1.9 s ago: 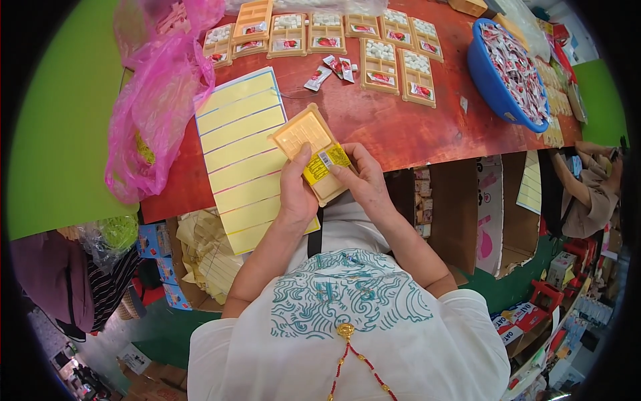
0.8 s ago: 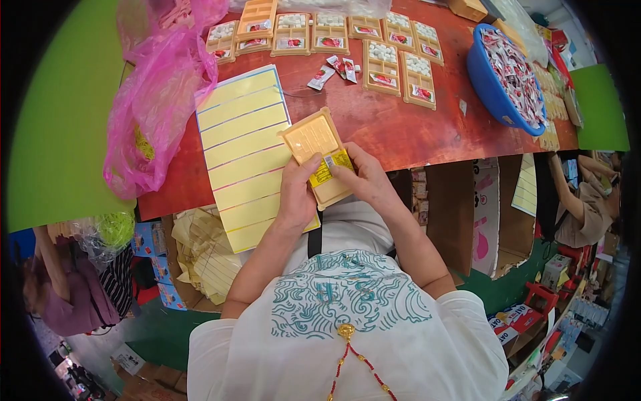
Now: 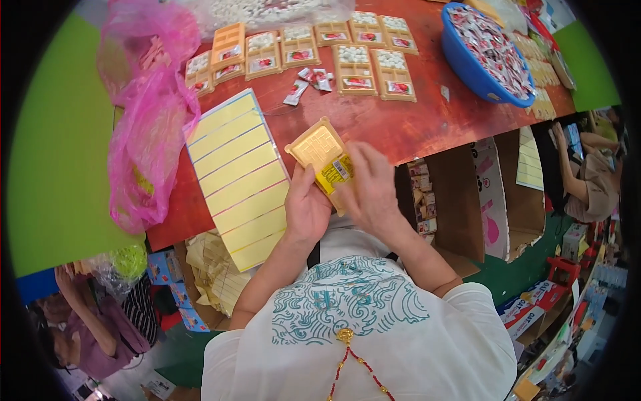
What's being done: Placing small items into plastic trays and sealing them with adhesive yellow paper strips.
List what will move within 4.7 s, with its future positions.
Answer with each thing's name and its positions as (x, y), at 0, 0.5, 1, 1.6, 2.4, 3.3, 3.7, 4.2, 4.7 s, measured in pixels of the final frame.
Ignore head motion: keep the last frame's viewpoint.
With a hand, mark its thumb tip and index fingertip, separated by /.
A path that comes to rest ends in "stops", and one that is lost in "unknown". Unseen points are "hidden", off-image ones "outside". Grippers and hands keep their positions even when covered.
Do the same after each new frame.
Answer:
orange candy tray with yellow label band: (325, 163) (395, 155) (428, 201) hidden hidden hidden hidden hidden hidden
yellow striped sticker backing sheet: (240, 178) (240, 178) (240, 178) (240, 178) (232, 170) (208, 249) (205, 304) (235, 284) (222, 277)
left hand: (306, 165)/(316, 144) (358, 169)/(357, 147) (383, 201)/(386, 183) (225, 246)/(208, 235) (266, 240)/(251, 198) (208, 277)/(205, 271) (200, 320)/(197, 317) (224, 315)/(220, 312) (206, 295)/(196, 295)
right hand: (339, 184)/(351, 146) (402, 168)/(402, 142) (430, 208)/(432, 195) (426, 193)/(427, 181) (287, 236)/(262, 190) (306, 226)/(292, 205) (312, 213)/(298, 204) (311, 225)/(298, 216) (316, 154)/(309, 132)

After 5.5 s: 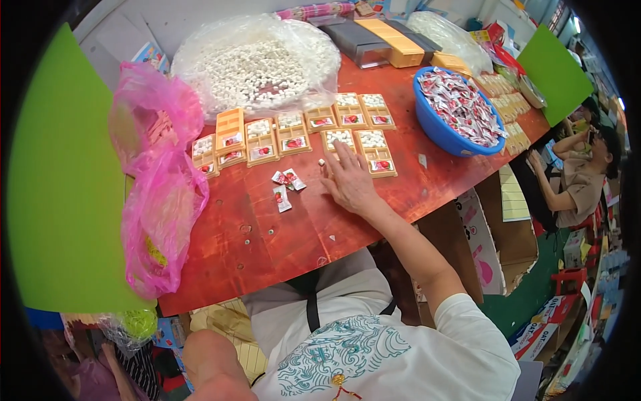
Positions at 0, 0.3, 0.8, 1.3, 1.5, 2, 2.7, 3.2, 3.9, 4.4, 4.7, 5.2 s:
open orange tray with white candies and red sachet: (340, 153) (344, 159) (328, 206) (331, 213) (330, 211) (326, 213) (318, 217) stops
right hand: (324, 181)/(328, 154) (336, 184)/(342, 163) (333, 239)/(331, 215) (343, 210)/(338, 197) (342, 208)/(336, 195) (343, 195)/(340, 182) (403, 151)/(408, 139) (420, 170)/(427, 157) (419, 168)/(424, 157) (420, 167)/(424, 155) (423, 166)/(425, 151) (382, 75)/(384, 65)

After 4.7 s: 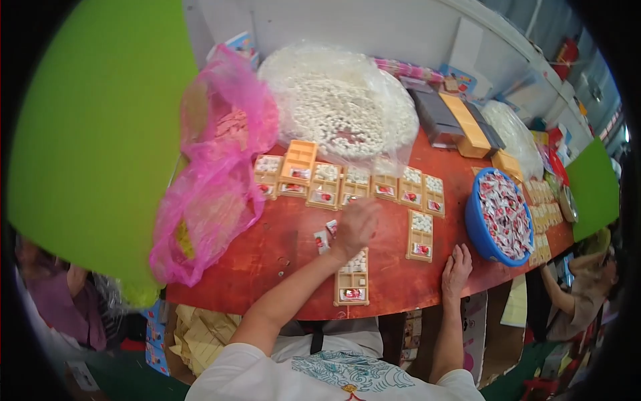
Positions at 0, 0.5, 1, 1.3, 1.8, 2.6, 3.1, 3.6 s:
small stack of clear plastic lids: hidden hidden (439, 140) (438, 139) (438, 136) (402, 306) (411, 300) (448, 282)
left hand: (369, 224)/(375, 209) (335, 216)/(342, 207) (323, 215)/(329, 207) (324, 216)/(330, 208) (323, 216)/(329, 206) (397, 301)/(405, 284) (415, 305)/(416, 277) (451, 285)/(451, 263)
right hand: (450, 257)/(456, 245) (443, 162)/(448, 152) (440, 145)/(440, 132) (440, 145)/(440, 134) (441, 141)/(443, 133) (419, 281)/(417, 270) (428, 298)/(427, 297) (458, 278)/(452, 282)

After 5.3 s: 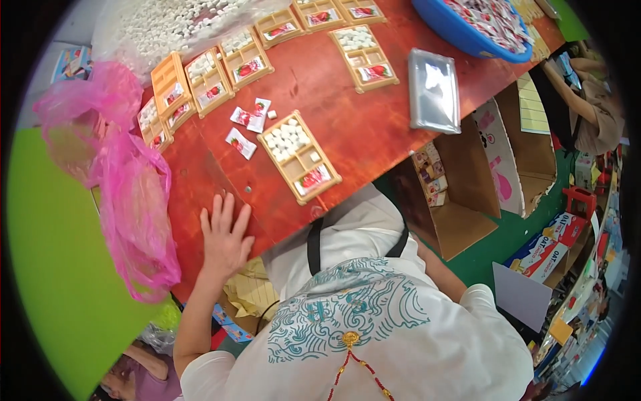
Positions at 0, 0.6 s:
right hand: (400, 234)/(401, 233) (379, 223)/(380, 225)

